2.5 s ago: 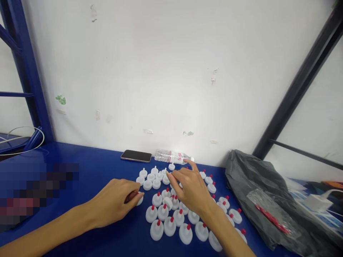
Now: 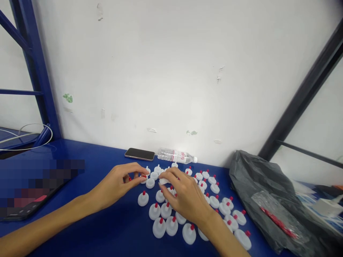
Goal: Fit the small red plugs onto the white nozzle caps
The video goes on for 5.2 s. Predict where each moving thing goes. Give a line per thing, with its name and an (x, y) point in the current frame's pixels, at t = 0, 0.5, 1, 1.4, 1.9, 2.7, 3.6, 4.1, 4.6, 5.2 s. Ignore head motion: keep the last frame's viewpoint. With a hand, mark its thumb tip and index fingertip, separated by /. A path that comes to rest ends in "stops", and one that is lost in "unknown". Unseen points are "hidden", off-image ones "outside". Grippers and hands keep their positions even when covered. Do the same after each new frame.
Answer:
white nozzle cap: (163, 181) (153, 186) (156, 186) (153, 190) (152, 193) (142, 176) (163, 184) stops
white nozzle cap: (143, 180) (143, 180) (143, 180) (143, 180) (143, 180) (143, 180) (143, 180) (143, 180) (143, 179) (151, 179)
small red plug: (144, 176) (145, 182) (146, 183) (145, 186) hidden hidden (164, 179) stops
left hand: (146, 177)/(148, 177) (148, 183)/(151, 185) (147, 184)/(150, 179) (142, 187)/(145, 191) (140, 189)/(140, 198) (133, 172)/(131, 181) (131, 162)/(124, 172) (118, 170)/(115, 172) (138, 177)/(145, 174) (147, 175)/(147, 178)
right hand: (164, 184)/(158, 180) (158, 195)/(150, 193) (156, 193)/(149, 183) (152, 197)/(153, 192) (150, 200)/(150, 197) (155, 192)/(152, 187) (175, 171)/(177, 178) (187, 173)/(190, 181) (188, 171)/(189, 183) (161, 180)/(165, 166)

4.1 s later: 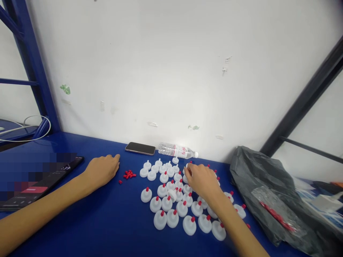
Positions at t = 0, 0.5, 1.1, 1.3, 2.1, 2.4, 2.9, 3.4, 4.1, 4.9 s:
white nozzle cap: (144, 173) (144, 173) (153, 173) (157, 174) (161, 177) (160, 175) (159, 179) (156, 188) (150, 190) (133, 195)
small red plug: hidden hidden hidden hidden hidden (142, 170) (148, 178) hidden hidden hidden
left hand: (118, 163)/(116, 165) (139, 171)/(146, 168) (148, 169)/(148, 172) (148, 170)/(150, 171) (132, 177)/(126, 180) (145, 169)/(142, 173) (149, 177)/(150, 179) (146, 182)/(138, 193) (143, 183)/(132, 196) (141, 180)/(124, 188)
right hand: (188, 168)/(190, 175) (189, 166)/(190, 177) (162, 174)/(166, 160) (156, 179)/(159, 167) (158, 178)/(163, 175) (159, 179)/(162, 169) (158, 182)/(160, 178) (151, 192)/(157, 192) (149, 193)/(150, 185) (180, 162)/(178, 163)

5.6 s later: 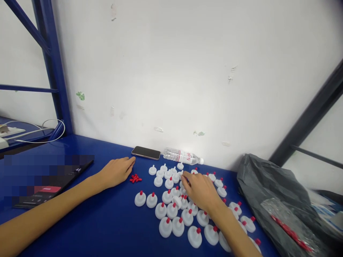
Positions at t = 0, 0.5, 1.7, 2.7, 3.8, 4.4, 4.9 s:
white nozzle cap: (158, 181) (158, 181) (158, 181) (166, 185) (163, 181) (160, 186) (157, 185)
left hand: (132, 164)/(131, 167) (134, 165)/(131, 170) (143, 178)/(142, 180) (156, 173)/(154, 176) (157, 178)/(155, 178) (153, 181)/(143, 195) (153, 177)/(143, 193)
right hand: (185, 177)/(185, 182) (186, 177)/(187, 183) (162, 187)/(155, 181) (166, 189)/(161, 190) (157, 187)/(158, 173) (155, 193)/(154, 175) (155, 190)/(152, 171)

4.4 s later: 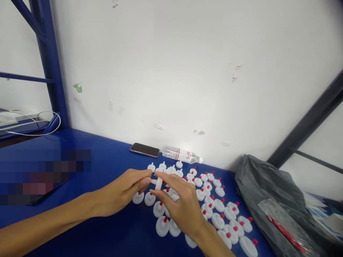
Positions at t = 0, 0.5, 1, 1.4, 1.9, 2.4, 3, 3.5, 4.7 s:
white nozzle cap: (159, 184) (156, 183) (156, 181) (157, 182) (156, 187) (154, 190) (152, 178) (149, 173) (148, 185)
small red plug: hidden hidden hidden hidden hidden hidden hidden (144, 169) (150, 180)
left hand: (151, 179)/(141, 193) (152, 175)/(141, 191) (151, 176)/(142, 192) (151, 175)/(140, 190) (151, 177)/(143, 196) (149, 183)/(143, 199) (149, 170)/(135, 184) (144, 170)/(145, 172) (122, 164)/(128, 166)
right hand: (153, 192)/(153, 173) (154, 189)/(151, 169) (151, 185)/(150, 169) (156, 187)/(152, 168) (153, 194)/(154, 183) (154, 196)/(152, 189) (153, 188)/(156, 177) (172, 176)/(168, 172) (180, 178)/(174, 181)

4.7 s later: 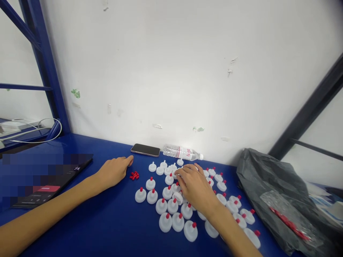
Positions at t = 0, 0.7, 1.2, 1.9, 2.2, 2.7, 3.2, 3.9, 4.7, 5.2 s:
white nozzle cap: hidden hidden hidden hidden (173, 166) (173, 166) (173, 166) (172, 171) (164, 177) (163, 177)
small red plug: hidden hidden hidden hidden hidden hidden hidden (147, 165) (154, 173) (155, 174)
left hand: (123, 165)/(129, 167) (127, 165)/(129, 170) (129, 163)/(133, 165) (136, 177)/(137, 177) (137, 176)/(137, 178) (141, 173)/(139, 176) (142, 164)/(139, 168) (146, 162)/(148, 165) (154, 173)/(155, 175) (155, 173)/(154, 176)
right hand: (180, 175)/(175, 178) (171, 179)/(165, 176) (171, 173)/(162, 168) (162, 163)/(160, 166) (177, 161)/(171, 160) (181, 164)/(169, 157) (182, 164)/(169, 156) (164, 168)/(164, 168) (151, 179)/(159, 174) (150, 182)/(156, 173)

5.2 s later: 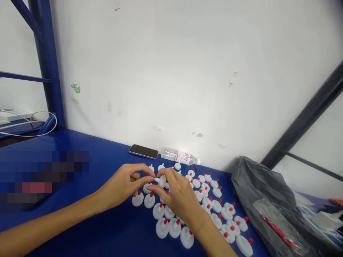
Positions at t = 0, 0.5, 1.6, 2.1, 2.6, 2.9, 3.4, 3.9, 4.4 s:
white nozzle cap: (162, 181) (160, 174) (155, 181) (146, 165) (141, 178) stops
white nozzle cap: (165, 175) (165, 175) (165, 175) (165, 175) (165, 175) (165, 175) (169, 173) (172, 171) (163, 173)
small red plug: (154, 178) (151, 172) hidden (140, 164) (142, 172) (142, 172) (142, 172) (142, 172) hidden
small red plug: hidden hidden hidden hidden hidden hidden hidden (136, 167) (149, 168)
left hand: (155, 177)/(153, 179) (151, 171)/(149, 180) (150, 176)/(141, 192) (143, 164)/(144, 163) (143, 168)/(146, 167) (131, 160)/(133, 162) (137, 172)/(134, 173) (139, 165)/(136, 169) (151, 170)/(149, 169)
right hand: (150, 186)/(157, 177) (156, 180)/(157, 166) (150, 187)/(152, 172) (174, 166)/(170, 162) (169, 172)/(165, 174) (168, 174)/(164, 177) (168, 173)/(166, 169) (171, 173)/(168, 170) (163, 178)/(157, 168)

